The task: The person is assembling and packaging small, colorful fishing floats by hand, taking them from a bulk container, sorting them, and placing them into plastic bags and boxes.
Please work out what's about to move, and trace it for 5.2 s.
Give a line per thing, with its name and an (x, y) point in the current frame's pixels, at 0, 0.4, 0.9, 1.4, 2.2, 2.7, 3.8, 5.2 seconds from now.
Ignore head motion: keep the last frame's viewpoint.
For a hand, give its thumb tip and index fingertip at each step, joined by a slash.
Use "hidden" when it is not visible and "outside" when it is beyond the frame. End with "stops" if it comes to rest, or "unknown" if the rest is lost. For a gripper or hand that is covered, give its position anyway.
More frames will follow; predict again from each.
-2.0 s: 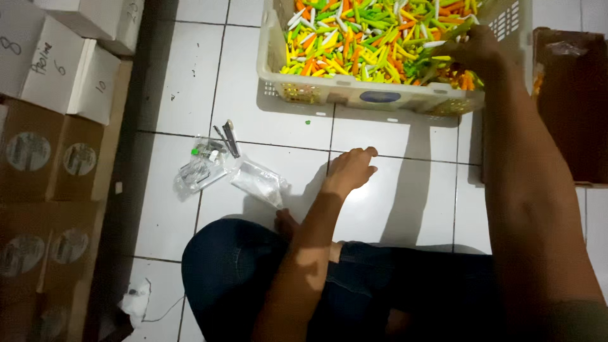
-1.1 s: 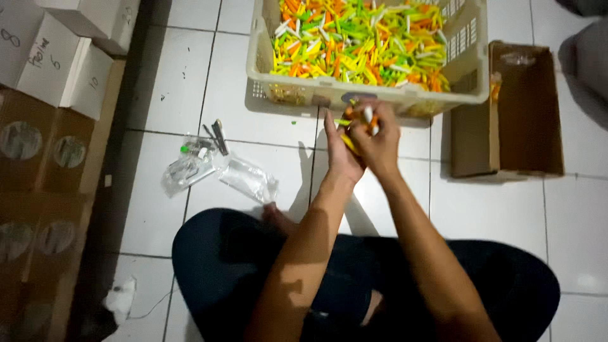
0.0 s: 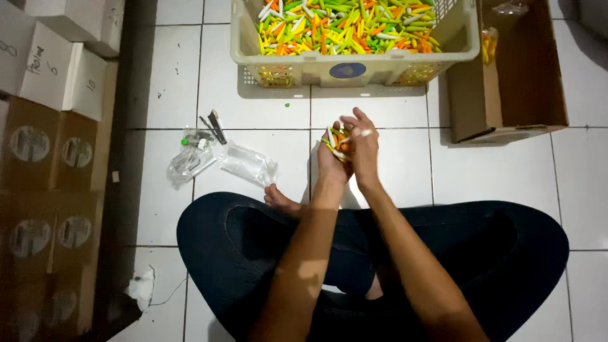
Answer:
handful of colorful fishing floats: (338, 143) (324, 135) stops
left hand: (331, 126)/(340, 121) (309, 118)/(317, 113) (301, 119)/(313, 116) (303, 118)/(316, 117) (301, 117)/(314, 116) (312, 112)/(324, 115) (309, 119)/(319, 120) (306, 117)/(317, 117)
right hand: (355, 128)/(356, 108) (372, 122)/(381, 120) (365, 128)/(361, 122) (347, 124)/(345, 115) (361, 136)/(356, 129) (331, 141)/(327, 134) (322, 149)/(330, 136) (357, 107)/(354, 102)

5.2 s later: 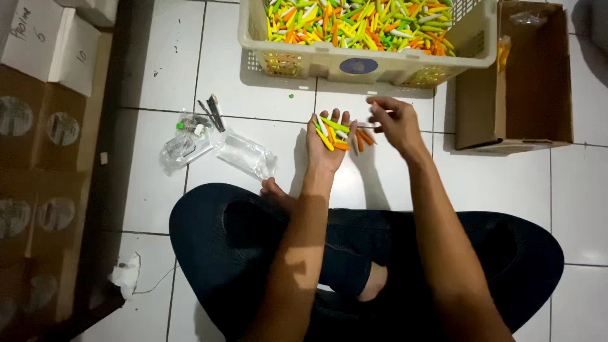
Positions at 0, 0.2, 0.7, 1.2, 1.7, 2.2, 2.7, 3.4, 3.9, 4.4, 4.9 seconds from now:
left hand: (314, 113)/(326, 114) (314, 114)/(325, 116) (314, 111)/(325, 106) (324, 115)/(336, 105) (313, 113)/(322, 106) (323, 114)/(330, 107) (319, 115)/(327, 106) (328, 116)/(333, 104) (310, 116)/(318, 107) (304, 117)/(318, 107) (312, 116)/(334, 111)
right hand: (370, 108)/(366, 103) (376, 124)/(376, 116) (362, 132)/(359, 124) (341, 133)/(337, 117) (363, 139)/(364, 131) (344, 130)/(350, 123) (362, 137)/(366, 133) (337, 134)/(346, 125) (366, 117)/(368, 112) (351, 116)/(350, 116) (343, 123)/(343, 117)

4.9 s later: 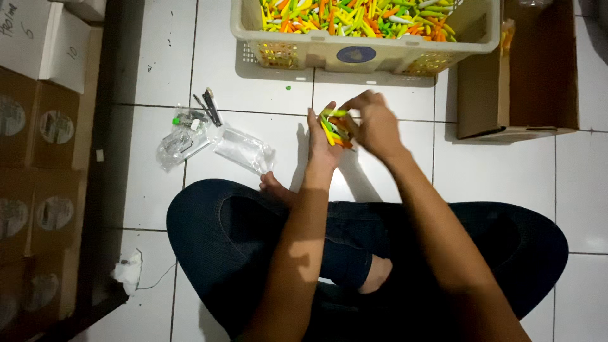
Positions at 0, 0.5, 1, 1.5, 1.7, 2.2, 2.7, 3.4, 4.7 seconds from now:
left hand: (312, 111)/(335, 105) (311, 109)/(325, 101) (318, 111)/(329, 106) (319, 106)/(329, 102) (307, 104)/(317, 102) (324, 106)/(332, 104) (312, 107)/(320, 104) (331, 107)/(340, 97) (308, 109)/(313, 102)
right hand: (345, 117)/(344, 111) (356, 125)/(358, 119) (345, 119)/(342, 110) (362, 97)/(367, 85) (361, 122)/(361, 112) (345, 127)/(347, 120) (362, 109)/(365, 100) (337, 122)/(341, 117) (373, 111)/(373, 101)

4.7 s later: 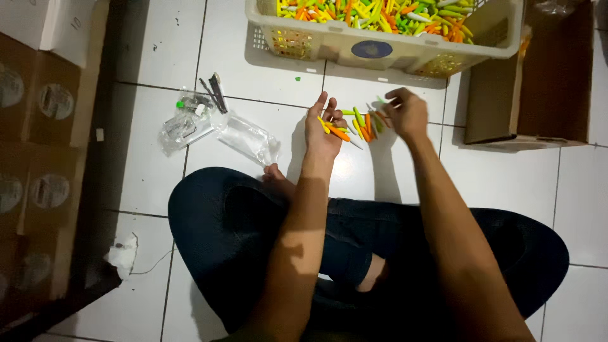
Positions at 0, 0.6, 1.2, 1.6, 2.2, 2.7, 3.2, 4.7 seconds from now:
handful of colorful fishing floats: (333, 129) (335, 123) (330, 118) (338, 118) (330, 120) (364, 124) stops
left hand: (321, 101)/(325, 94) (315, 95)/(321, 87) (320, 95)/(319, 82) (328, 94)/(328, 80) (318, 100)/(320, 97) (334, 125)/(329, 122) (344, 126)/(334, 122) (322, 68)/(345, 51)
right hand: (385, 108)/(385, 98) (345, 136)/(351, 119) (354, 122)/(358, 117) (341, 125)/(346, 117) (364, 115)/(367, 114) (365, 119)/(366, 113) outside (369, 84)/(375, 67)

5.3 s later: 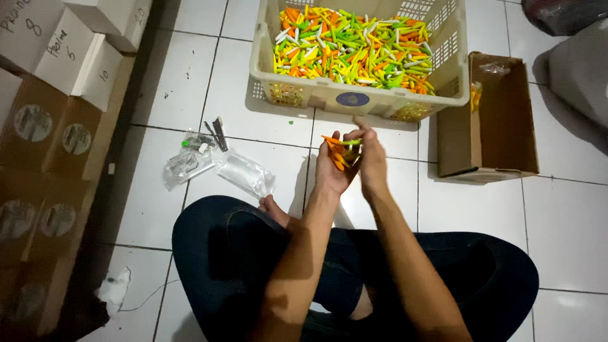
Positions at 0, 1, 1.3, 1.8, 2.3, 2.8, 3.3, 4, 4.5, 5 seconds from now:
handful of mostly orange and yellow floats: (340, 152) (325, 149) (318, 147) (320, 147) (323, 145) (326, 151) (317, 147) (314, 150) (333, 73) hidden
left hand: (330, 138)/(339, 134) (312, 133)/(323, 131) (308, 134)/(317, 129) (307, 131)/(319, 122) (312, 133)/(325, 126) (320, 139)/(333, 128) (305, 132)/(319, 123) (304, 137)/(314, 131) (315, 57)/(324, 54) (245, 149)/(250, 145)
right hand: (373, 129)/(357, 121) (342, 149)/(343, 142) (355, 156)/(358, 149) (356, 160)/(359, 159) (330, 161)/(335, 156) (339, 160)/(344, 156) (358, 163)/(362, 155) (360, 156)/(360, 148) (365, 147)/(366, 152) (292, 173)/(289, 171)

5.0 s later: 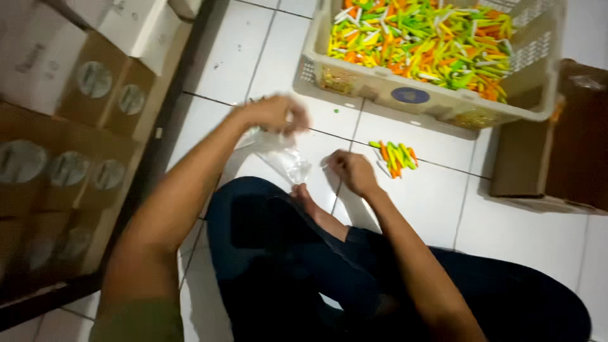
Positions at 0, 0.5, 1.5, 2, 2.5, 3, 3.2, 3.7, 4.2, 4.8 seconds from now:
pack of clear plastic bags: (281, 157) (291, 155) (297, 160) (285, 147) (288, 172) stops
single clear plastic bag: hidden hidden hidden (348, 150) (421, 159) (411, 170) (408, 168) (433, 157) (439, 142) (428, 139)
left hand: (291, 134)/(296, 130) (282, 163)/(290, 150) (302, 164)/(299, 160) (284, 146)/(279, 143) (457, 137)/(457, 120) (433, 148)/(432, 149) (433, 152)/(428, 156) (456, 165)/(442, 156) (426, 126)/(427, 128) (427, 144)/(435, 133)
right hand: (334, 166)/(330, 162) (308, 149)/(307, 142) (306, 156)/(313, 153) (379, 129)/(385, 129) (454, 124)/(454, 127) (441, 159)/(440, 154) (432, 158)/(431, 163) (444, 135)/(445, 154) (454, 150)/(467, 135) (422, 148)/(430, 142)

